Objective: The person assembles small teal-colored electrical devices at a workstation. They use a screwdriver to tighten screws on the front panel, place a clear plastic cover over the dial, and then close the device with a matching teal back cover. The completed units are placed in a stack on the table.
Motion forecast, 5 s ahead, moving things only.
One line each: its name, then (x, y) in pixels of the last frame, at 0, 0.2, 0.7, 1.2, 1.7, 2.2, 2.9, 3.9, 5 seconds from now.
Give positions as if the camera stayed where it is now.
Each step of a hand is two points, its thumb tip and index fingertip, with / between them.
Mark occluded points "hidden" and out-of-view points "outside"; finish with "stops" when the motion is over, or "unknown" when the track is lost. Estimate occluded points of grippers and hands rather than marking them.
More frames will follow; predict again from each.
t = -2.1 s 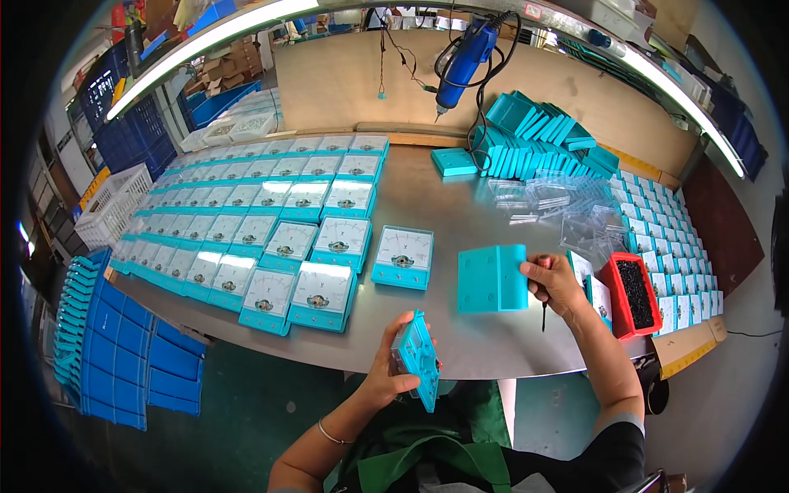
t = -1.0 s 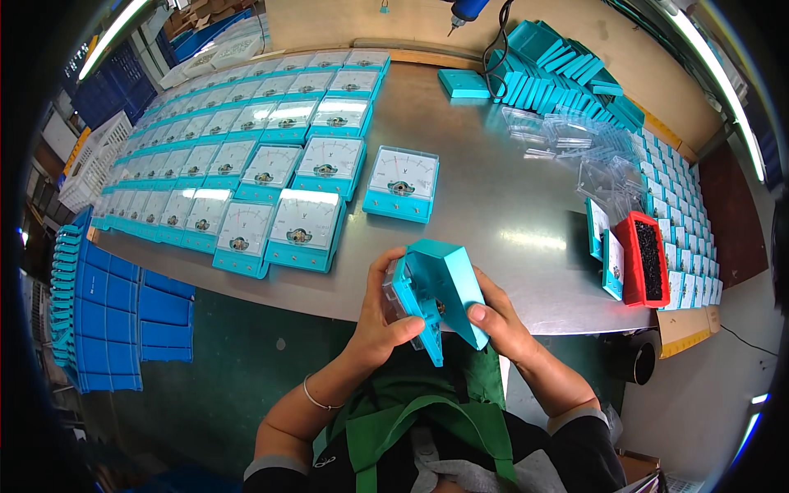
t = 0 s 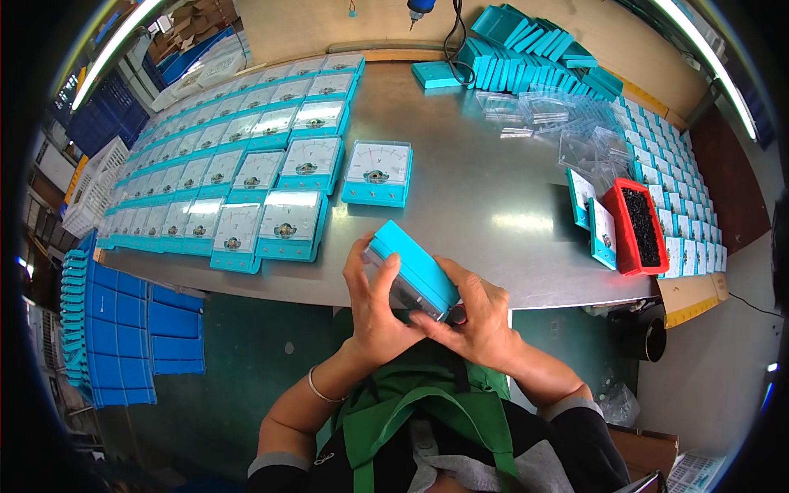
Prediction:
teal voltmeter panel with white dial: (406, 279) (416, 279) (403, 283) (377, 193) (375, 118) (373, 92) stops
assembled teal voltmeter: (377, 171) (377, 171) (377, 171) (375, 132) (379, 83) (380, 63) stops
teal back cover: (438, 75) (438, 75) (438, 75) (438, 75) (438, 75) (441, 74) (457, 146) stops
teal voltmeter panel with white dial: (603, 232) (603, 232) (603, 232) (603, 232) (603, 232) (603, 232) (599, 229) (444, 254) (440, 259)
red-handled screwdriver: (457, 314) (472, 305) (449, 243) hidden hidden hidden hidden (519, 248) (566, 188)
left hand: (447, 315)/(391, 252) (414, 309)/(361, 227) (405, 326)/(411, 279) (394, 209)/(387, 168) (388, 126)/(390, 105) (376, 100)/(375, 84) (445, 208)/(456, 180) (437, 259)/(445, 248) (443, 280)/(442, 262)
right hand: (421, 315)/(442, 256) (432, 311)/(442, 254) (425, 252)/(426, 235) (386, 139)/(392, 129) (387, 90)/(395, 80) (401, 82)/(415, 67) (585, 248)/(597, 225) (538, 235)/(520, 234) (554, 195)/(554, 185)

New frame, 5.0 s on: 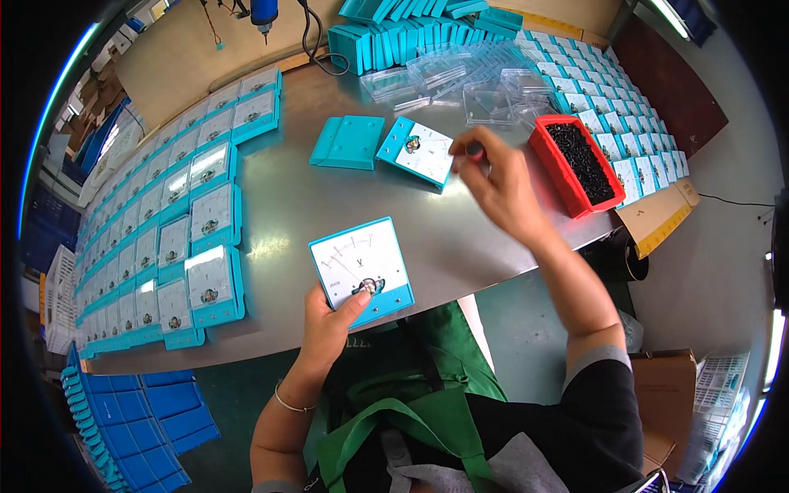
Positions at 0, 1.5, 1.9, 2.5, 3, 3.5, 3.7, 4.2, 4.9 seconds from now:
teal voltmeter panel with white dial: (361, 272) (420, 333) (415, 329) (410, 333) (411, 334) (411, 331) (408, 331) (405, 333) (320, 310)
red-handled screwdriver: (475, 152) hidden hidden (417, 285) (429, 280) (398, 260) (414, 252) (407, 268) (401, 269)
clear plastic dial cover: hidden (380, 272) (381, 264) (377, 266) (380, 264) (377, 266) (374, 267) (375, 267) (359, 272)
left hand: (368, 295)/(365, 274) (399, 355)/(414, 334) (394, 348)/(409, 325) (392, 353)/(397, 329) (396, 354)/(399, 329) (392, 351)/(398, 327) (391, 350)/(395, 325) (392, 349)/(394, 325) (325, 334)/(316, 307)
right hand: (463, 165)/(460, 153) (582, 175)/(585, 171) (594, 168)/(593, 163) (406, 289)/(400, 283) (407, 295)/(403, 287) (393, 285)/(389, 258) (379, 250)/(376, 234) (385, 258)/(378, 254) (385, 255)/(380, 244)

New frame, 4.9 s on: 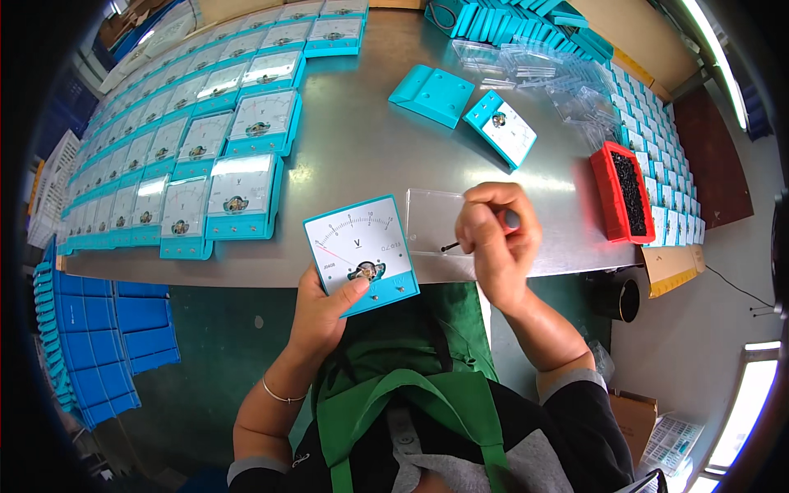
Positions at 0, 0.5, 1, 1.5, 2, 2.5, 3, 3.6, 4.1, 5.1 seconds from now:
teal back cover: (432, 95) (432, 95) (432, 95) (432, 95) (432, 95) (432, 95) (432, 95) (432, 95) (392, 197) (429, 256)
teal voltmeter panel with white dial: (361, 254) (387, 268) (404, 270) (400, 275) (436, 287) (422, 280) (431, 283) (396, 239) (313, 253) (393, 291)
red-handled screwdriver: (486, 230) (504, 241) (466, 261) (490, 282) hidden hidden hidden (438, 276) (460, 229) hidden
clear plastic dial cover: (439, 222) (449, 217) (404, 251) (402, 261) (429, 270) (425, 267) (430, 269) (359, 238) (281, 248) (364, 280)
left hand: (365, 281)/(356, 250) (369, 273)/(378, 250) (347, 253)/(392, 248) (397, 297)/(398, 262) (413, 307)/(416, 269) (411, 303)/(418, 266) (413, 307)/(419, 272) (402, 273)/(323, 188) (313, 260)/(309, 195) (391, 303)/(366, 210)
right hand: (475, 212)/(471, 200) (469, 269)/(467, 214) (439, 291)/(424, 245) (444, 294)/(445, 250) (431, 297)/(423, 291) (420, 314)/(418, 294) (424, 314)/(420, 295) (405, 275)/(414, 237) (436, 232)/(425, 199) (460, 256)/(417, 225)

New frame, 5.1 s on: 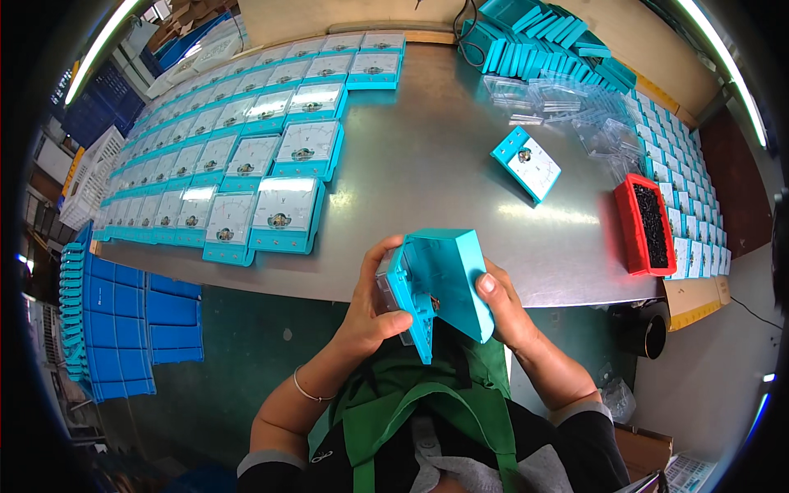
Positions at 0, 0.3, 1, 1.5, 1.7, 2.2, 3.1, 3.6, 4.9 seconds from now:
teal back cover: (451, 280) (435, 282) (436, 258) hidden hidden hidden hidden hidden hidden
teal voltmeter panel with white dial: (408, 299) (399, 297) (421, 275) (424, 243) (421, 234) (373, 108) stops
teal voltmeter panel with white dial: (526, 163) (526, 163) (526, 163) (526, 163) (526, 163) (499, 207) (427, 253) (442, 270) (412, 242)
red-handled screwdriver: hidden hidden (471, 317) (491, 230) (477, 214) (479, 220) (485, 238) (496, 249) (526, 245)
clear plastic dial cover: (387, 291) (381, 285) (414, 286) (427, 233) (424, 223) (374, 100) stops
left hand: (411, 317)/(397, 234) (407, 313)/(393, 236) (446, 305)/(411, 249) (421, 239)/(397, 185) (415, 278)/(429, 241) (365, 129)/(375, 111) (426, 266)/(429, 247) (440, 290)/(442, 272) (414, 262)/(412, 236)
right hand: (477, 280)/(443, 251) (451, 303)/(435, 250) (439, 319)/(460, 259) (453, 231)/(452, 222) (459, 216)/(468, 202) (508, 249)/(510, 175) (499, 219)/(488, 221) (496, 224)/(498, 229) (484, 235)/(493, 223)

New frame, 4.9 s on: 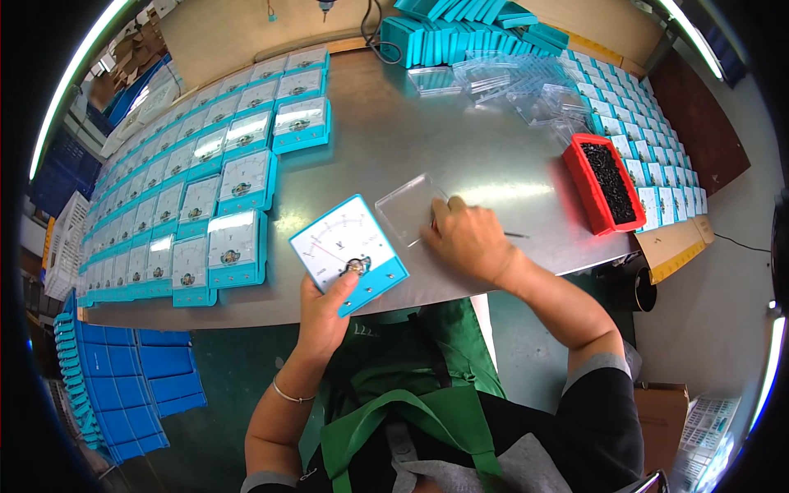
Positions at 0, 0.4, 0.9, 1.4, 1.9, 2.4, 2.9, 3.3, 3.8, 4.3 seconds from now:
teal voltmeter panel with white dial: (349, 254) (403, 231) (372, 230) (349, 240) (346, 244) (351, 244) (371, 210) stops
red-handled screwdriver: (475, 230) (466, 233) (454, 236) (442, 240) (442, 248) (426, 225) (453, 212) (454, 216) (451, 222) (450, 225)
clear plastic dial cover: (413, 210) (417, 218) (422, 228) stops
left hand: (357, 273)/(354, 247) (403, 241)/(398, 219) (365, 249)/(365, 223) (346, 260)/(348, 235) (351, 266)/(356, 241) (354, 268)/(357, 241) (359, 220)/(369, 202) (363, 220)/(376, 206) stops
right hand: (430, 230)/(437, 216) (580, 176)/(581, 172) (604, 178)/(603, 174) (436, 248)/(428, 245) (438, 250)/(438, 249) (431, 255)/(437, 233) (435, 191)/(425, 181) (438, 208)/(432, 208) (436, 221)/(428, 215) (424, 220)/(426, 210)

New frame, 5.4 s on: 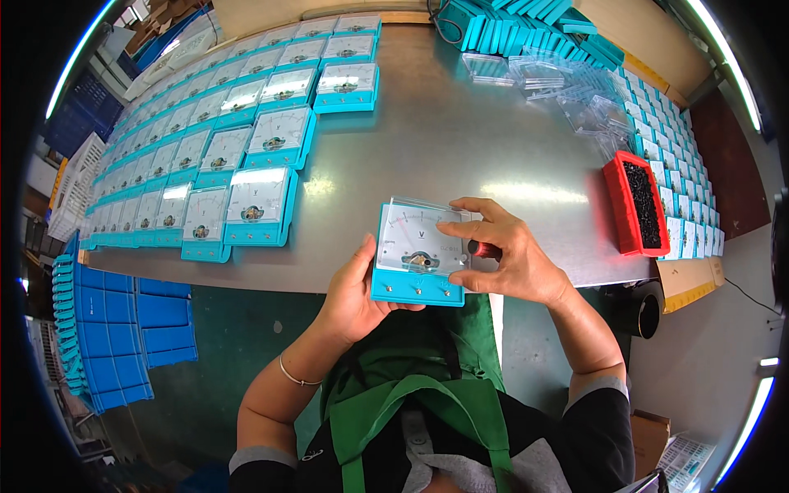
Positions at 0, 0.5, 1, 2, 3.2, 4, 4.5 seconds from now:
teal voltmeter panel with white dial: (419, 255) (416, 259) (414, 261) (417, 250) (434, 274) (384, 211) (383, 208)
red-handled screwdriver: (485, 249) (470, 261) (469, 258) (465, 265) hidden hidden hidden
clear plastic dial cover: (423, 237) (417, 243) (416, 246) (420, 236) (436, 260) (352, 202) (348, 194)
left hand: (364, 236)/(411, 237) (356, 241)/(410, 243) (355, 241)/(412, 246) (386, 244)/(416, 250) (412, 281)/(430, 263) (374, 207)/(375, 158) (361, 194)/(384, 161)
right hand: (457, 282)/(447, 228) (444, 287)/(436, 239) (443, 284)/(434, 238) (443, 266)/(433, 278) (439, 306)/(434, 287) (444, 143)/(450, 127) (477, 70)/(477, 66)

